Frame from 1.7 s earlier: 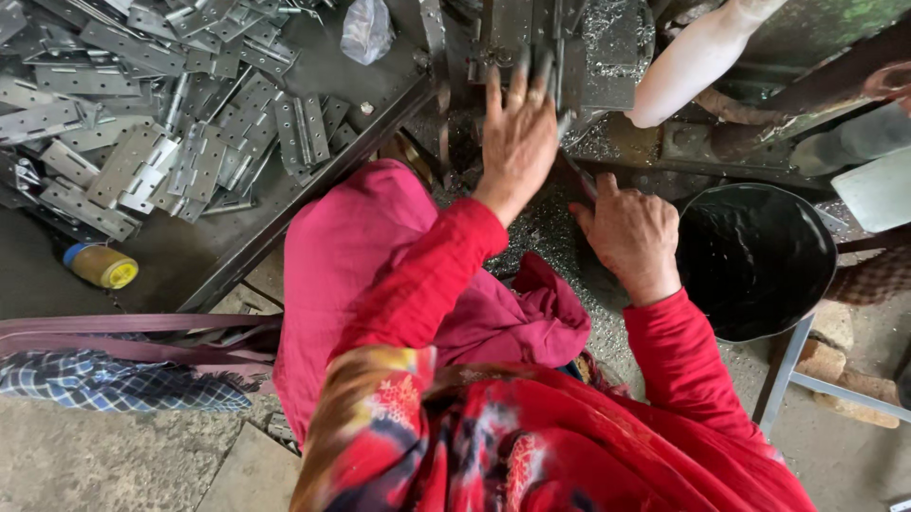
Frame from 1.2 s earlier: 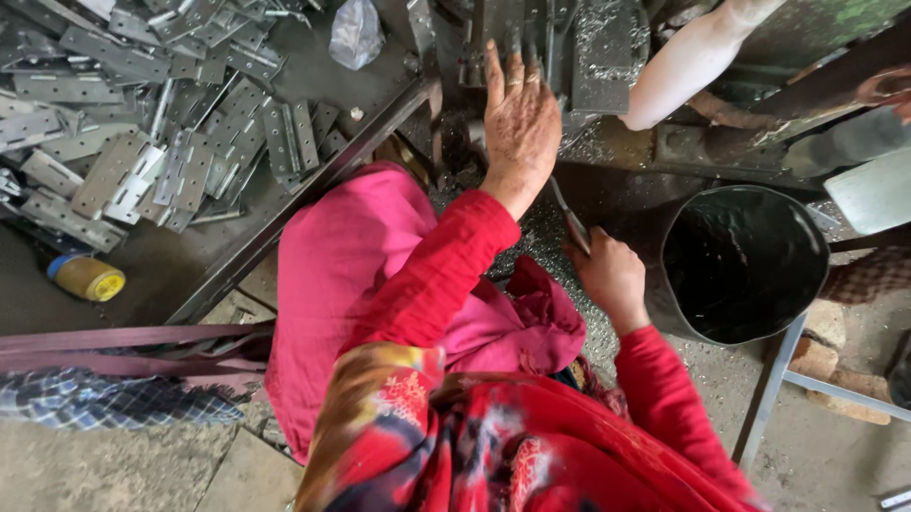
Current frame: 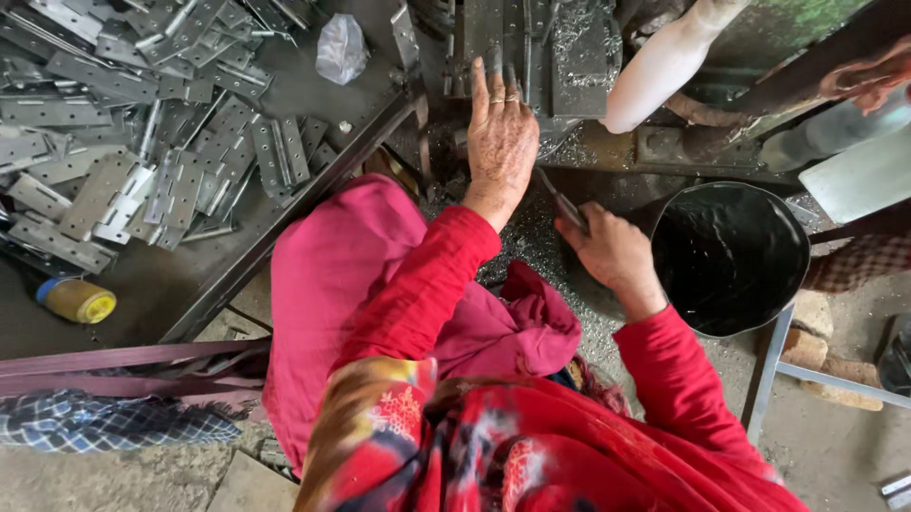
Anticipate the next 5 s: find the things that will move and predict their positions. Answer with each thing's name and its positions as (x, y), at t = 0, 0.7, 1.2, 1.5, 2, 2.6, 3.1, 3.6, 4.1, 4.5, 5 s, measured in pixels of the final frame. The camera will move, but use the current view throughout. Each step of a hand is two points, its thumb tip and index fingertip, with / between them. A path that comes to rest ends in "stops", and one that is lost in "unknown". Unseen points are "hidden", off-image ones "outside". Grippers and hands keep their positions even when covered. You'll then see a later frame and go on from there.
bent metal lever handle: (567, 208) (561, 226) (561, 231) (565, 230) (574, 188) (559, 179) (565, 186) (566, 206) (563, 207) (560, 214) (560, 223)
steel hinge with holes: (524, 60) (525, 39) (527, 33) (533, 14) (530, 127) (528, 86) (529, 70) (528, 66) (520, 42) (519, 43) (510, 73)
left hand: (518, 113)/(508, 93) (529, 89)/(519, 64) (523, 78)/(518, 51) (528, 43)/(521, 19) (512, 150)/(512, 140) (523, 130)/(511, 94) (542, 111)/(510, 86) (542, 102)/(521, 75) (525, 89)/(511, 68) (558, 92)/(511, 70) (546, 125)/(518, 88)
right hand: (565, 224)/(587, 222) (549, 238)/(572, 235) (553, 243)/(574, 240) (553, 237)/(577, 238) (579, 175)/(606, 158) (569, 182)/(594, 175) (561, 201)/(582, 185) (564, 229)/(589, 220) (561, 235)/(587, 230) (556, 234)/(584, 228) (556, 237)/(583, 214)

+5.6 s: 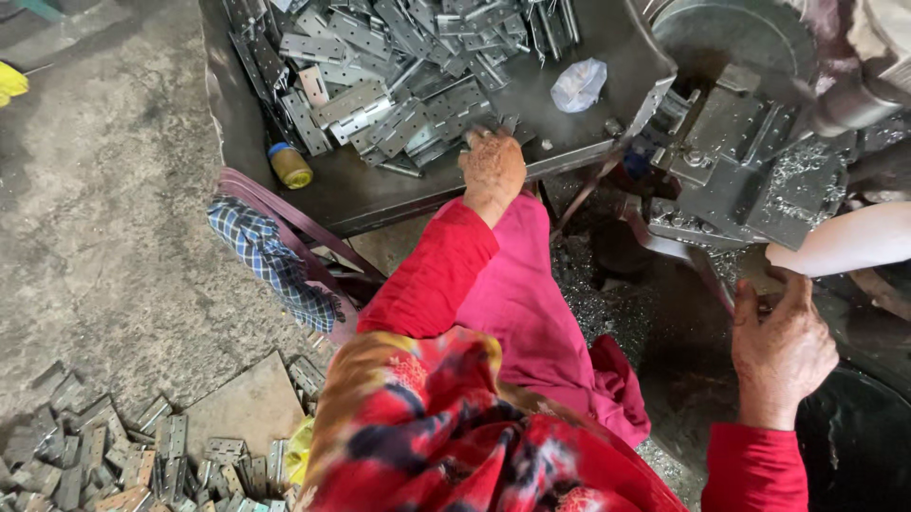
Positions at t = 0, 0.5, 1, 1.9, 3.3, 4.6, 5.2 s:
bent metal lever handle: (712, 277) (718, 282) (744, 282) (725, 305) (723, 324) (712, 340) (727, 321)
steel hinge with holes: (487, 131) (487, 121) (740, 172) (761, 189) (767, 182) (776, 167) (785, 153)
left hand: (508, 148)/(497, 139) (491, 144)/(493, 123) (716, 204)/(734, 190) (742, 226)/(746, 178) (730, 220)/(738, 189) (771, 229)/(749, 167) (793, 207)/(763, 149)
right hand: (745, 286)/(780, 279) (740, 288)/(776, 281) (754, 290)/(790, 286) (707, 326)/(742, 331) (701, 333)/(734, 336) (684, 346)/(712, 352) (710, 336)/(741, 344)

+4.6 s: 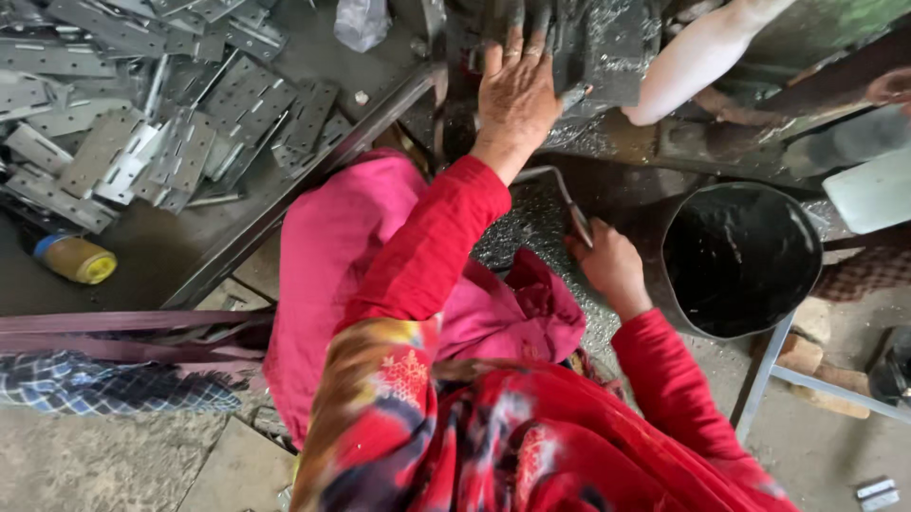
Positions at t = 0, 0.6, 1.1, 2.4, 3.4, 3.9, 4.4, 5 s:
bent metal lever handle: (578, 222) (582, 199) (578, 203) (588, 178) (569, 224) (575, 225) (567, 228) (568, 222)
steel hinge with holes: (555, 28) (557, 8) (558, 5) (563, 107) (549, 45) (557, 37) (546, 22) (541, 21)
steel hinge with holes: (307, 119) (307, 119) (307, 119) (307, 119) (307, 119) (307, 119) (307, 119) (273, 108)
left hand: (580, 94)/(537, 36) (589, 62)/(541, 10) (590, 80)/(544, 11) (576, 133)/(563, 83) (558, 83)/(533, 38) (561, 72)/(542, 43) (587, 74)/(539, 13) (586, 86)/(535, 49)
right hand: (557, 240)/(583, 232) (574, 220)/(602, 213) (572, 218)/(606, 193) (599, 160)/(618, 166) (564, 233)/(591, 222) (563, 233)/(591, 224) (558, 237)/(583, 233) (560, 249)/(584, 242)

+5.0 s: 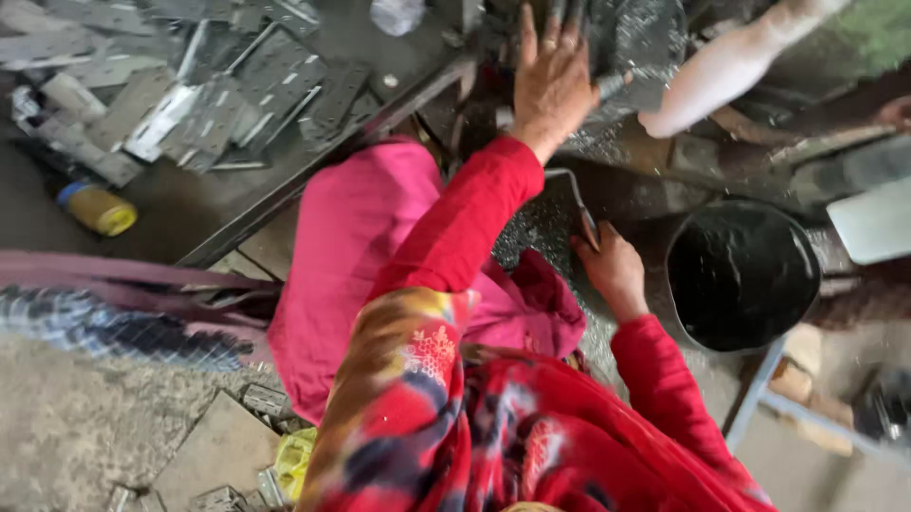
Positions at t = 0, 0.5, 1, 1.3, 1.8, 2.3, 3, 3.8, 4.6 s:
bent metal lever handle: (588, 225) (598, 177) (589, 178) (595, 182) (613, 181) (602, 174) (595, 200) (600, 211) (612, 192)
steel hinge with holes: (324, 76) (303, 60) (314, 54) (324, 61) (591, 29) (597, 44) (594, 46) (604, 24) (591, 92)
left hand: (625, 91)/(579, 49) (343, 67)/(332, 49) (342, 55)/(335, 53) (330, 58)/(331, 61) (565, 49)/(588, 6) (591, 115)/(576, 65) (597, 87)/(584, 54) (620, 100)/(578, 43) (575, 108)/(593, 85)
right hand: (578, 251)/(602, 246) (634, 158)/(663, 138) (619, 162)/(648, 140) (623, 168)/(649, 145) (634, 168)/(657, 159) (616, 178)/(648, 173) (590, 224)/(615, 229) (589, 226)/(617, 213) (639, 168)/(713, 135)

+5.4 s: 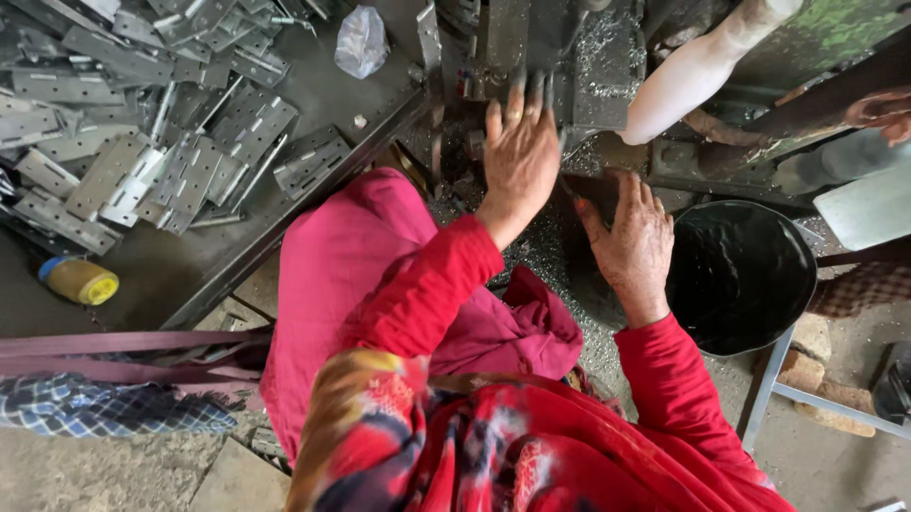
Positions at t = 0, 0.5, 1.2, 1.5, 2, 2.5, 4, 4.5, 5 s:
bent metal lever handle: (574, 199) (572, 225) (565, 225) (566, 241) (581, 240) (574, 232) (566, 187) (566, 187) (581, 193)
steel hinge with holes: (549, 94) (550, 72) (539, 70) (538, 58) (562, 39) (554, 28) hidden hidden hidden
steel hinge with holes: (260, 125) (260, 125) (260, 125) (260, 125) (260, 125) (260, 125) (264, 100) (426, 102) (554, 80)
left hand: (563, 126)/(539, 70) (547, 125)/(535, 97) (536, 117)/(529, 74) (544, 106)/(532, 65) (589, 98)/(543, 47) (586, 93)/(531, 44) (279, 113)/(278, 117) (426, 84)/(419, 71) (545, 160)/(540, 125)
right hand: (581, 200)/(618, 170) (567, 238)/(603, 219) (562, 228)/(584, 233) (563, 234)/(586, 237) (578, 221)/(610, 205) (569, 227)/(595, 218) (601, 175)/(638, 157) (582, 174)/(625, 144) (591, 178)/(628, 140)

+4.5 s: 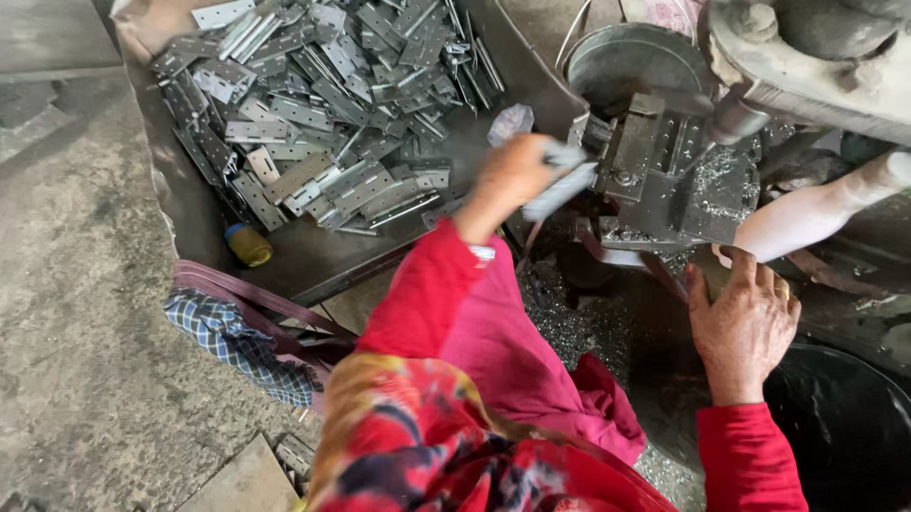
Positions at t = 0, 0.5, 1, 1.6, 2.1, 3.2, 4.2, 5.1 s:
bent metal lever handle: (672, 283) (685, 287) (658, 335) (664, 311) (674, 310) (662, 314) (660, 317) (654, 331)
steel hinge with holes: (561, 182) (679, 189) (671, 184) (682, 169) (682, 155) (682, 174) (686, 147) (681, 150)
left hand: (567, 168)/(563, 158) (654, 251)/(657, 221) (673, 217)/(656, 181) (670, 201)/(665, 174) (671, 209)/(662, 184) (696, 238)/(664, 182) (696, 238)/(659, 188) (697, 218)/(666, 160)
right hand: (691, 269)/(739, 253) (699, 274)/(742, 250) (652, 335)/(698, 328) (665, 314)/(695, 317) (665, 312)/(684, 328) (663, 322)/(681, 336) (661, 316)/(672, 328) (655, 330)/(674, 340)

